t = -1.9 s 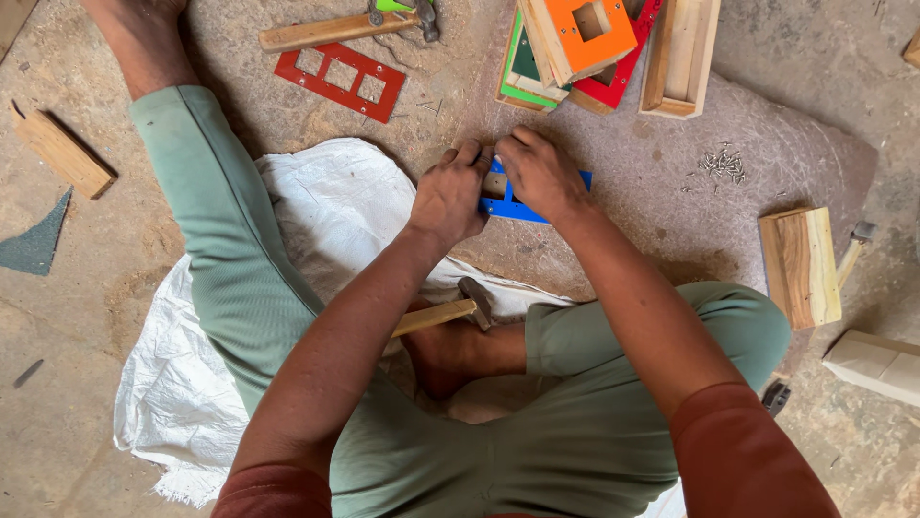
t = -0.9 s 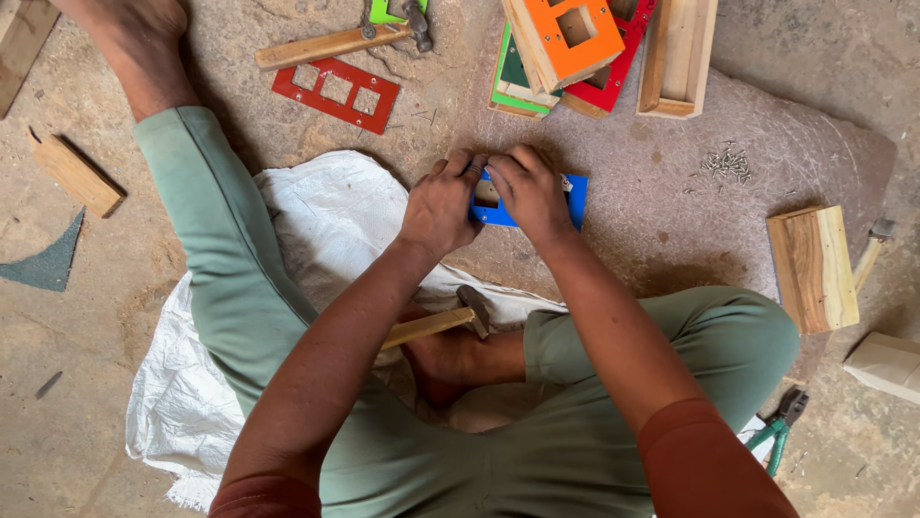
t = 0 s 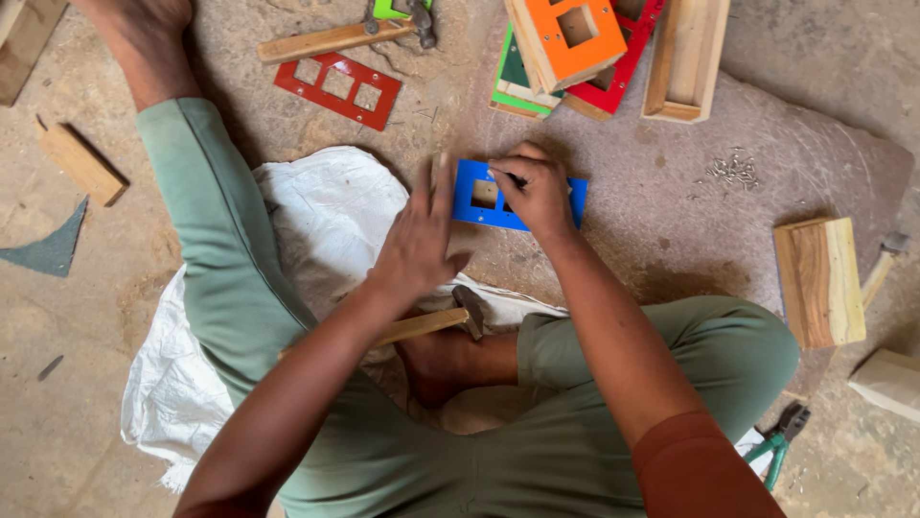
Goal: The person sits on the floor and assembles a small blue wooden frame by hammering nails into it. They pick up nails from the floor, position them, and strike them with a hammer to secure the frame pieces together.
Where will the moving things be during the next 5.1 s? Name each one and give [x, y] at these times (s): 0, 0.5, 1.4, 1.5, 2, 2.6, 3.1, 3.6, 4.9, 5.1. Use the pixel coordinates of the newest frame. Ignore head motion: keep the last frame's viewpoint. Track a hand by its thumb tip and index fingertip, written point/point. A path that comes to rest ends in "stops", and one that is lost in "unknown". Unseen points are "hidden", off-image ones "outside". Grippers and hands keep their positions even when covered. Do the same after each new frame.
small wooden-handled hammer: [425, 324] [416, 348] [459, 197] [460, 197] [453, 200] stops
left hand: [465, 260]/[439, 159] [393, 373]/[407, 337] [451, 264]/[448, 209] [452, 265]/[450, 210] [447, 266]/[441, 210] [445, 263]/[441, 207] [450, 260]/[447, 202] [444, 262]/[445, 208] [442, 266]/[442, 212] [440, 264]/[437, 205]

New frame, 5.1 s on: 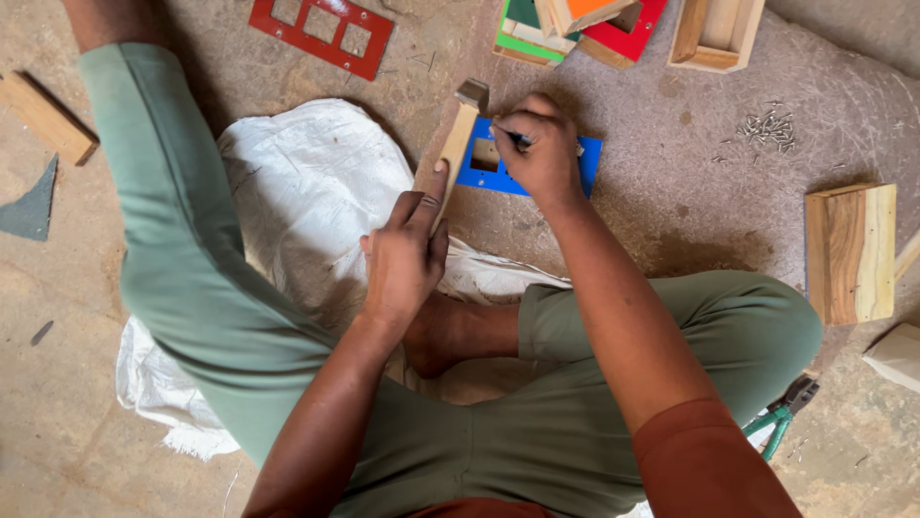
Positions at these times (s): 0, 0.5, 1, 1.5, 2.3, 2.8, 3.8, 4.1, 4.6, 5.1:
small wooden-handled hammer: [451, 155] [385, 235] [398, 256] [424, 157] [448, 160] [401, 148] [395, 175] [398, 175] [397, 181] [400, 168]
blue-faced wooden frame: [528, 160] [520, 165] [511, 161] stops
left hand: [441, 229]/[439, 164] [384, 302]/[368, 238] [398, 322]/[370, 258] [416, 253]/[403, 184] [427, 245]/[430, 180] [399, 239]/[386, 174] [394, 224]/[392, 159] [394, 222]/[392, 158] [397, 227]/[391, 160] [406, 217]/[398, 151]
right hand: [497, 129]/[500, 127] [507, 135]/[502, 110] [480, 197]/[502, 118] stops

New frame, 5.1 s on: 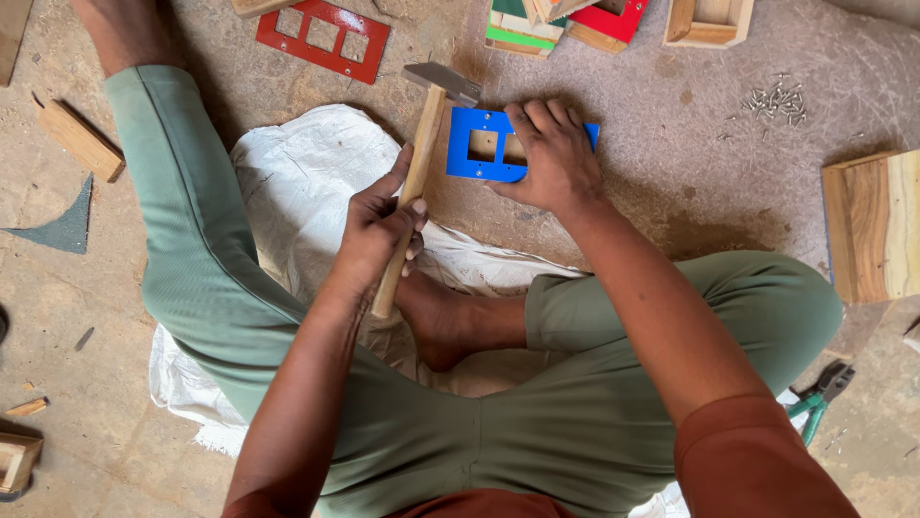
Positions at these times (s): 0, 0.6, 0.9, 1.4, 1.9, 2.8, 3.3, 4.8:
small wooden-handled hammer: [418, 161] [456, 155] [427, 136] [468, 168] [457, 155] [423, 246] [430, 242] [427, 249]
blue-faced wooden frame: [522, 148] [520, 144] [520, 146] [522, 143] [519, 150] [541, 122] stops
left hand: [427, 207]/[417, 146] [443, 225]/[450, 164] [420, 235]/[410, 177] [436, 241]/[453, 189] [435, 223]/[441, 177] [420, 306]/[409, 258] [429, 307]/[418, 265] [437, 288]/[421, 237]
right hand: [494, 186]/[512, 106] [495, 182]/[510, 102] [492, 185]/[510, 103] [492, 181]/[505, 112] [494, 182]/[509, 104] [781, 99]/[787, 84] [798, 90]/[803, 80] [795, 94]/[806, 89]

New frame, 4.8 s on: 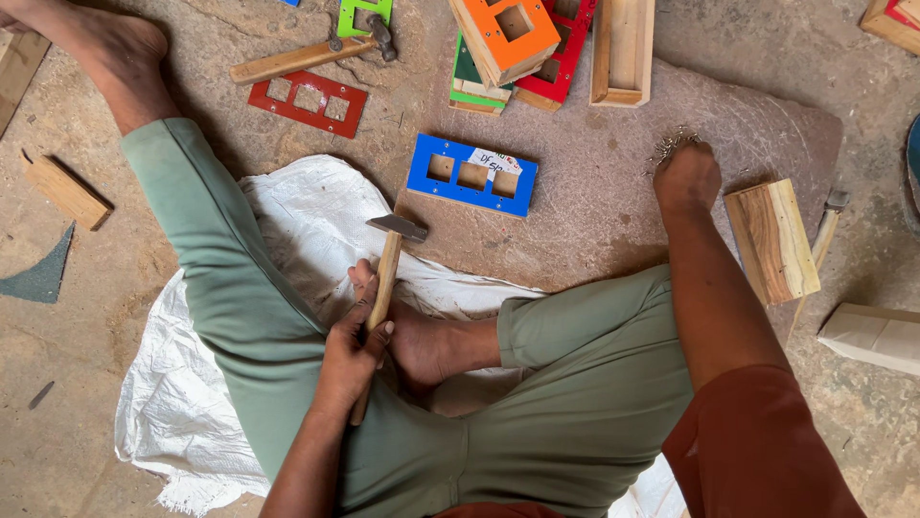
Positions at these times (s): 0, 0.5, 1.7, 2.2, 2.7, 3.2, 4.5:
small wooden-handled hammer: [382, 291] [380, 292] [376, 285] [379, 287] [381, 289] [390, 278] [433, 232]
blue-faced wooden frame: [473, 176] [473, 176] [446, 188] [441, 185] [442, 186] [438, 188] [434, 189]
left hand: [392, 325]/[377, 281] [391, 323]/[387, 292] [395, 314]/[391, 294] [397, 321]/[381, 286] [400, 324]/[379, 280] [402, 330]/[384, 282] [432, 293]/[431, 241]
right hand: [672, 158]/[680, 154] [674, 154]/[685, 153] [501, 186]/[496, 179] [494, 177]/[489, 172] [492, 178]/[493, 171] [489, 184]/[489, 177] [485, 191]/[487, 186]

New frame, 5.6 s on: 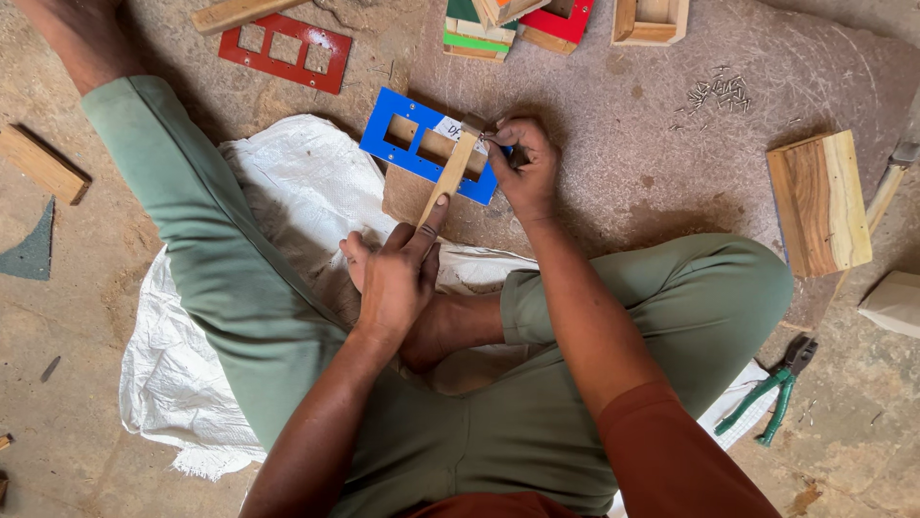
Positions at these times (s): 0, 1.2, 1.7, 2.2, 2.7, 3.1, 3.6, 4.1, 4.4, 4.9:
small wooden-handled hammer: [444, 187] [447, 177] [447, 187] [442, 182] [441, 170] [426, 193] [418, 198] [437, 194] [443, 184] [452, 183]
left hand: [435, 249]/[444, 198] [429, 253]/[441, 204] [430, 251]/[441, 202] [426, 250]/[439, 196] [424, 245]/[438, 190] [416, 264]/[422, 208] [413, 270]/[411, 216] [428, 265]/[433, 211] [435, 255]/[439, 202] [439, 255]/[449, 206]

